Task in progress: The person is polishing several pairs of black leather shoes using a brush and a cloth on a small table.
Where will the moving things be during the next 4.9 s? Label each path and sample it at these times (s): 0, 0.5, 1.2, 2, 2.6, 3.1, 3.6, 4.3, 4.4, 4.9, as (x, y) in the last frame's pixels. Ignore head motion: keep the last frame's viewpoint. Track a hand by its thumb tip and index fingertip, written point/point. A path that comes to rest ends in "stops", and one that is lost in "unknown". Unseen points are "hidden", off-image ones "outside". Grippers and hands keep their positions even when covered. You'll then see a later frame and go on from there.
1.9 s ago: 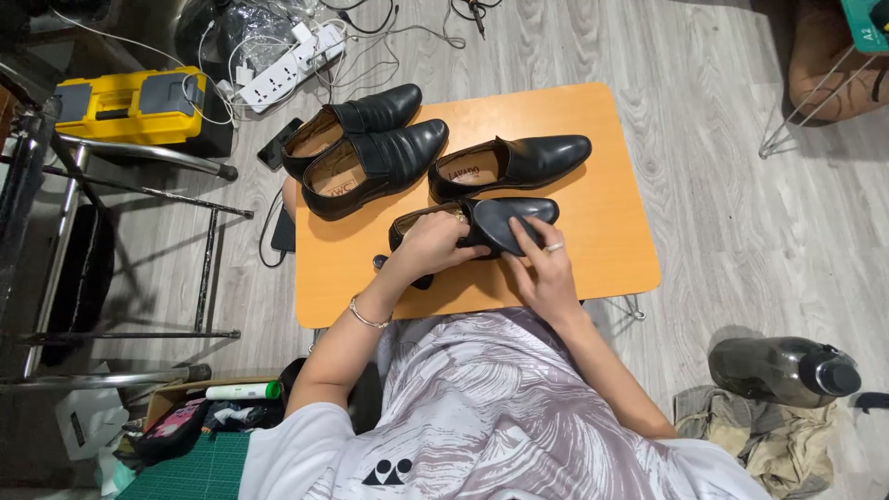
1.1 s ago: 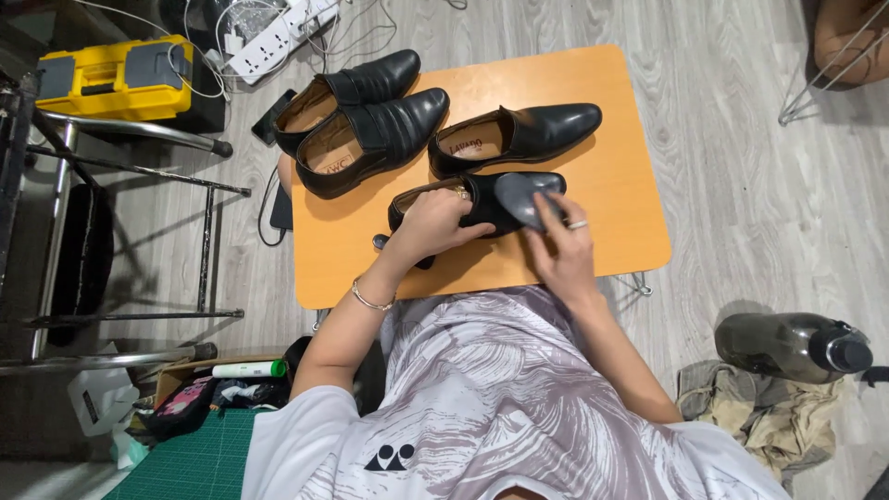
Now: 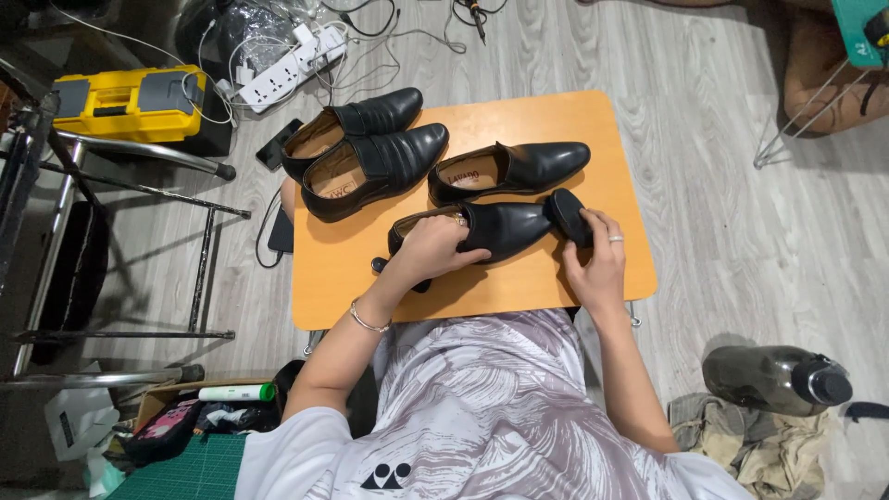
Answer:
black oval shoe brush: (571, 218) (543, 209) (568, 208) (502, 212) (537, 207) (528, 211) (535, 208) (545, 211) (516, 216) (583, 223)
right hand: (570, 241)/(581, 209) (545, 229)/(553, 200) (568, 226)/(570, 200) (500, 230)/(498, 201) (533, 225)/(529, 201) (520, 231)/(520, 203) (526, 228)/(523, 202) (532, 229)/(535, 202) (513, 233)/(514, 206) (572, 241)/(582, 214)

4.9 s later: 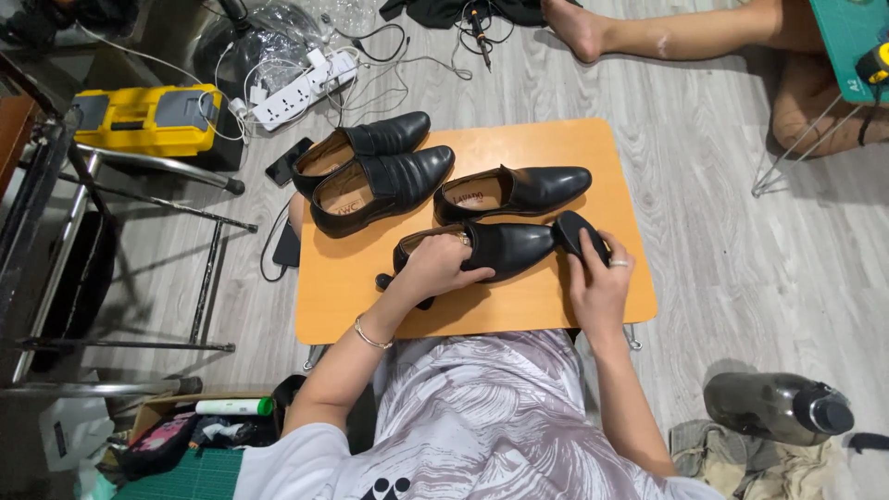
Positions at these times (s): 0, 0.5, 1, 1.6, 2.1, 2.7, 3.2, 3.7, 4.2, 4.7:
black oval shoe brush: (581, 237) (497, 237) (595, 235) (595, 236) (595, 236) (595, 236) (595, 236) (595, 236) (586, 236) (569, 228)
left hand: (490, 271)/(454, 269) (485, 272)/(451, 268) (444, 203)/(455, 186) (141, 108)/(176, 38) (328, 9)/outside (389, 167)/(381, 143) (572, 217)/(553, 218) (493, 238)/(473, 231) (486, 262)/(467, 217) (486, 262)/(483, 216)
right hand: (571, 256)/(580, 229) (490, 258)/(496, 229) (584, 250)/(597, 226) (599, 245)/(619, 212) unknown

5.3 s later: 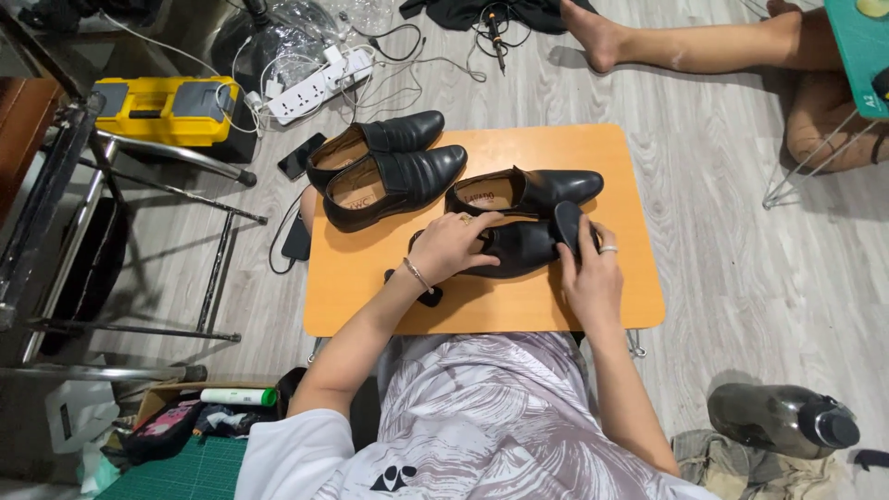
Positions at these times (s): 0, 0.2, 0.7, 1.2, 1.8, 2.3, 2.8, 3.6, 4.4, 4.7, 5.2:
black oval shoe brush: (572, 229) (527, 232) (537, 237) (567, 241) (566, 235) (572, 233) (570, 239) (529, 241) (523, 246) (585, 236) (514, 242)
right hand: (557, 246)/(578, 215) (524, 252)/(537, 217) (530, 255)/(550, 222) (552, 255)/(575, 226) (550, 251)/(573, 223) (556, 251)/(579, 220) (557, 251)/(584, 215) (521, 257)/(543, 221) (511, 263)/(529, 227) (569, 251)/(593, 220) (510, 261)/(523, 225)

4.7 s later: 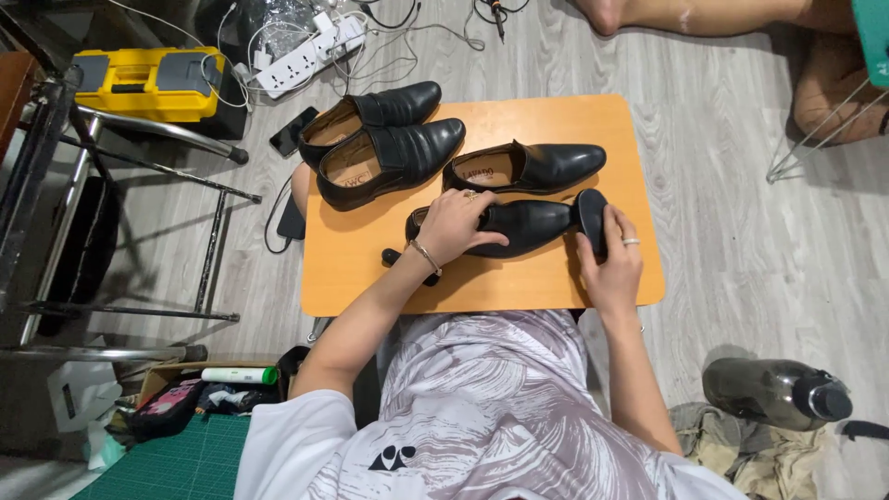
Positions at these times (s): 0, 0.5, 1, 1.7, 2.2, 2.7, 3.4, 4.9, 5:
black oval shoe brush: (592, 222) (519, 228) (528, 231) (526, 231) (598, 238) (524, 235) (568, 229) (624, 236) (596, 237)
left hand: (504, 243)/(497, 201) (502, 244)/(495, 194) (499, 248)/(496, 192) (496, 248)/(494, 187) (502, 251)/(497, 186) (500, 250)/(497, 181) (505, 252)/(501, 184) stops
right hand: (575, 237)/(600, 206) (514, 247)/(529, 210) (522, 243)/(543, 210) (517, 246)/(537, 215) (580, 246)/(609, 219) (513, 252)/(535, 217) (551, 243)/(578, 212) (600, 249)/(631, 221) (579, 252)/(607, 221)

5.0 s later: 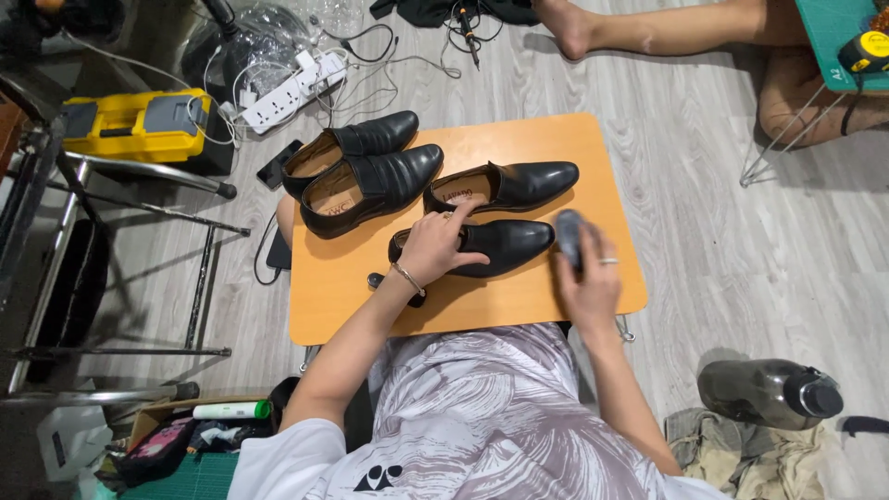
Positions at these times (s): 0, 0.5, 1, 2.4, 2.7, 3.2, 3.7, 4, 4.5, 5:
black oval shoe brush: (569, 240) (542, 248) (499, 256) (577, 241) (510, 252) (568, 241) (522, 244) (563, 241) (506, 248) (507, 244)
left hand: (486, 264)/(478, 198) (485, 262)/(478, 197) (482, 258)/(478, 197) (484, 263)/(476, 200) (481, 261)/(475, 219) (484, 261)/(473, 232) (485, 259)/(471, 229) (483, 257)/(473, 223) (480, 262)/(477, 216) (480, 259)/(472, 223)
right hand: (555, 256)/(578, 225) (530, 261)/(544, 229) (494, 277)/(503, 244) (558, 255)/(583, 225) (502, 271)/(517, 237) (551, 251)/(574, 222) (510, 258)/(527, 224) (548, 250)/(571, 221) (493, 263)/(509, 229) (498, 259)/(513, 226)

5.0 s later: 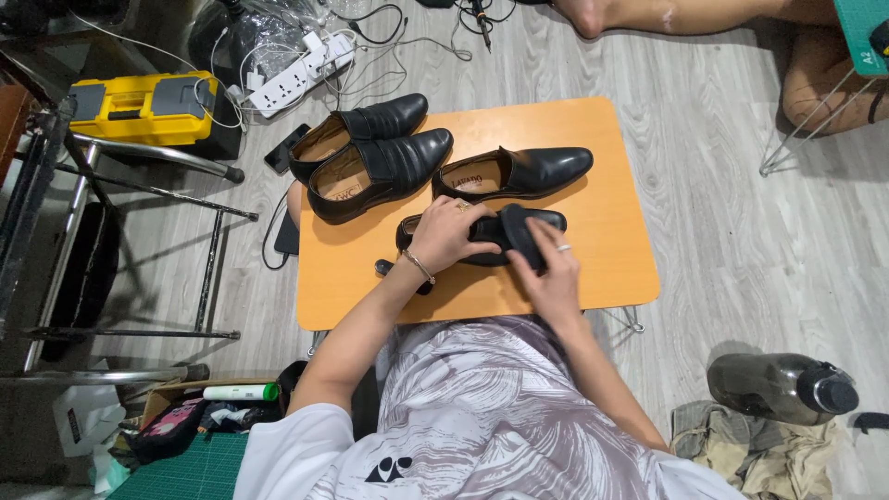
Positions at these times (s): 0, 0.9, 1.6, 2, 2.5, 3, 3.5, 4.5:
black oval shoe brush: (522, 237) (499, 234) (505, 240) (585, 237) (561, 246) (513, 246) (564, 236) (529, 240)
left hand: (493, 252)/(486, 215) (484, 249)/(486, 195) (486, 252)/(488, 205) (496, 256)/(488, 212) stops
right hand: (512, 253)/(529, 220) (490, 256)/(505, 218) (495, 261)/(512, 223) (564, 249)/(588, 221) (547, 261)/(568, 229) (506, 265)/(517, 229) (548, 251)/(566, 218) (520, 260)/(528, 226)

